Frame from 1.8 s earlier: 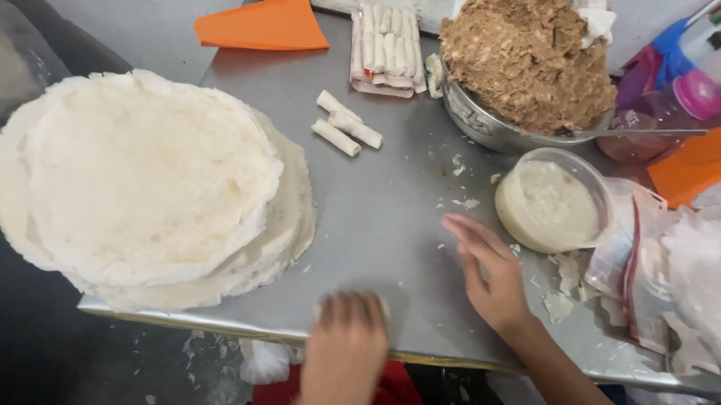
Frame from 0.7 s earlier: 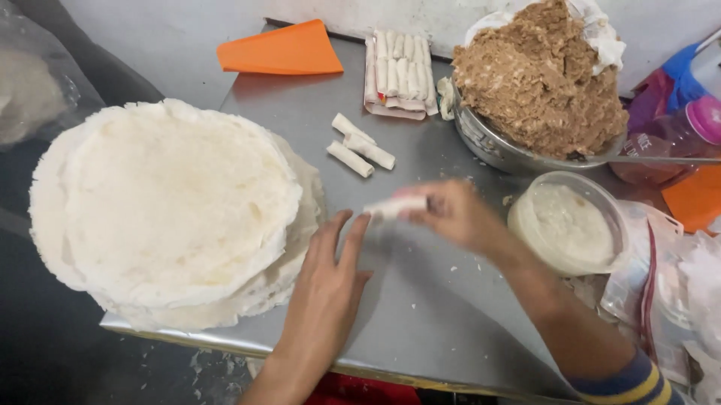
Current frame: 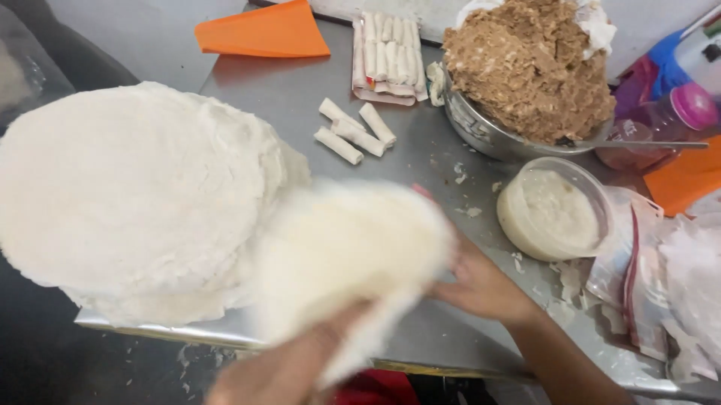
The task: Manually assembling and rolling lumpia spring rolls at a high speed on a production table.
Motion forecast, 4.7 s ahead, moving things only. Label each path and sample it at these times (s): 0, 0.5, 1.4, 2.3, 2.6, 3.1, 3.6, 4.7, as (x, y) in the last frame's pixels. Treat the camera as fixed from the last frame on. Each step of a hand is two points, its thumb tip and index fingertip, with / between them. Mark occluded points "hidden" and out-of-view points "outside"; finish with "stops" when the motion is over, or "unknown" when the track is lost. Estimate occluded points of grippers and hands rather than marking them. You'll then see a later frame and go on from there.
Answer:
thin bunch of lumpia wrappers: (347, 272) (421, 301) (417, 289) (416, 297) (417, 299) (456, 327) (423, 355) (191, 234)
left hand: (286, 306)/(319, 257) (343, 327)/(337, 285) (401, 371)/(358, 309) (392, 355)/(362, 297) (374, 365)/(363, 309) (412, 377)/(412, 312) (390, 333)/(396, 309) (447, 347)/(437, 318)
right hand: (421, 270)/(415, 200) (403, 399)/(402, 356) (405, 336)/(394, 329) (391, 347)/(385, 359) (405, 339)/(398, 354) (398, 369)/(439, 368) (440, 331)/(437, 287) (561, 208)/(545, 211)

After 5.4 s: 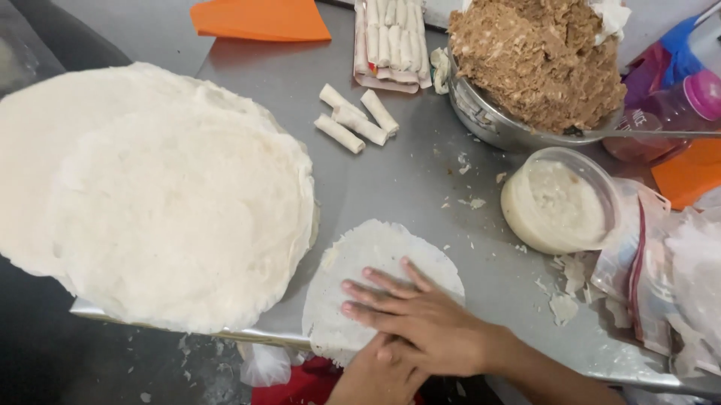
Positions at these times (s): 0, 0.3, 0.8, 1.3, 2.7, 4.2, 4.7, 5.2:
metal fork: (644, 134) (644, 134) (625, 101) (599, 132) (433, 314) (629, 138) stops
left hand: (415, 387)/(435, 349) (436, 380)/(455, 336) (444, 367)/(454, 336) (440, 365)/(444, 338) (386, 340)/(372, 316) (378, 335)/(387, 316) (353, 325)/(350, 328) (375, 353)/(382, 331)
right hand: (376, 355)/(341, 308) (552, 147)/(537, 150) (650, 87)/(639, 105) (603, 131)/(605, 134) (441, 309)/(454, 318) (404, 331)/(393, 324) (420, 315)/(412, 307) (408, 327)/(380, 314)

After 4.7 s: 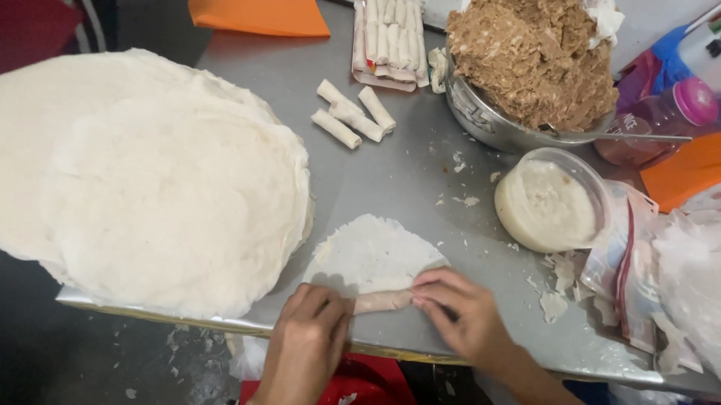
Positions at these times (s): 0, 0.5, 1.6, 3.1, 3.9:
lumpia wrapper / spring roll: (377, 276) (375, 276) (377, 260) (390, 213) (396, 243)
left hand: (350, 313)/(347, 315) (371, 341)/(378, 320) (358, 265)/(363, 268) (365, 215)/(373, 205) (431, 219)/(434, 182)
right hand: (416, 304)/(408, 297) (404, 316)/(377, 302) (392, 261)/(383, 258) (398, 202)/(391, 204) (476, 246)/(459, 239)

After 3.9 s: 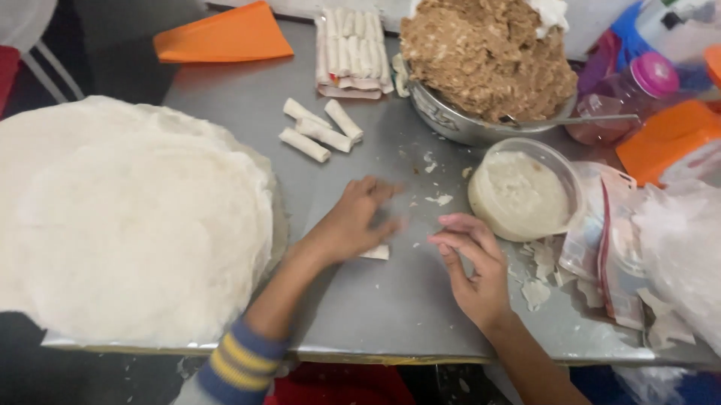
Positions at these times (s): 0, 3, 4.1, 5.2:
thin bunch of lumpia wrappers: (146, 242) (428, 303) (390, 296) (125, 247)
left hand: (405, 223)/(406, 186) (369, 286)/(354, 278) (346, 367)/(340, 301) (12, 217)/(16, 183)
right hand: (446, 245)/(430, 239) (455, 362)/(452, 315) (380, 319)/(377, 324) (469, 254)/(471, 252)

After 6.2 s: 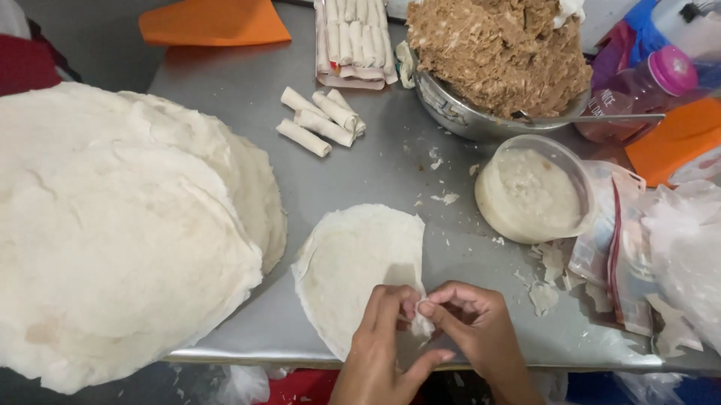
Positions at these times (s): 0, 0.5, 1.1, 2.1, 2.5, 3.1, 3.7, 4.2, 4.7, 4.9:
thin round lumpia wrapper: (360, 279) (361, 283) (365, 285) (352, 299) (386, 311) (411, 335) (416, 351) (408, 317) (369, 223) (372, 232)
pale round lumpia wrapper sheet: hidden hidden hidden hidden (349, 301) (355, 354) (396, 332) (174, 238) (109, 268) hidden
left hand: (452, 347)/(421, 307) (408, 333)/(416, 318) (373, 308)/(370, 286) (354, 306)/(359, 287) (360, 338)/(343, 280) (355, 338)/(373, 316) (373, 358)/(411, 315) (81, 213)/outside (392, 295)/(392, 273) (425, 305)/(423, 265)
right hand: (420, 307)/(423, 313) (406, 331)/(416, 316) (438, 303)/(432, 298) (416, 325)/(405, 311) (427, 302)/(425, 304) (417, 315)/(413, 313) (431, 331)/(432, 333) (430, 302)/(402, 263) (520, 264)/(493, 258) (571, 167)/(543, 173)

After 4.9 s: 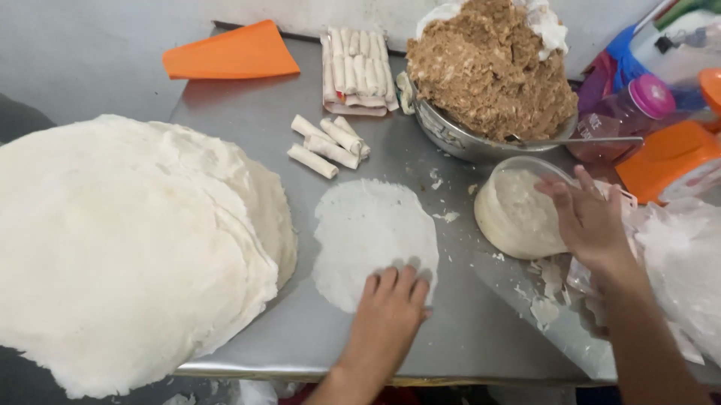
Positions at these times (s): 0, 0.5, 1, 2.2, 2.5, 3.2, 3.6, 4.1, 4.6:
thin round lumpia wrapper: (375, 245) (381, 299) stops
metal fork: (576, 141) (576, 141) (576, 141) (576, 141) (576, 141) (585, 16) (540, 57) (526, 133) (471, 285)
dollop of brown meat filling: hidden hidden hidden hidden hidden hidden (487, 53) (463, 112) (395, 313)
left hand: (427, 316)/(424, 276) (429, 385)/(426, 314) (420, 384)/(416, 337) (418, 364)/(430, 331) (422, 373)/(430, 334) (425, 373)/(424, 336) (429, 372)/(429, 333) (422, 355)/(426, 347) (406, 341)/(386, 271)
right hand: (558, 182)/(535, 188) (575, 201)/(576, 164) (371, 327)/(341, 286) (381, 285)/(365, 241) (434, 192)/(432, 160) (615, 16)/(595, 19) (547, 53)/(533, 56) (532, 140)/(519, 140) (473, 287)/(464, 289)

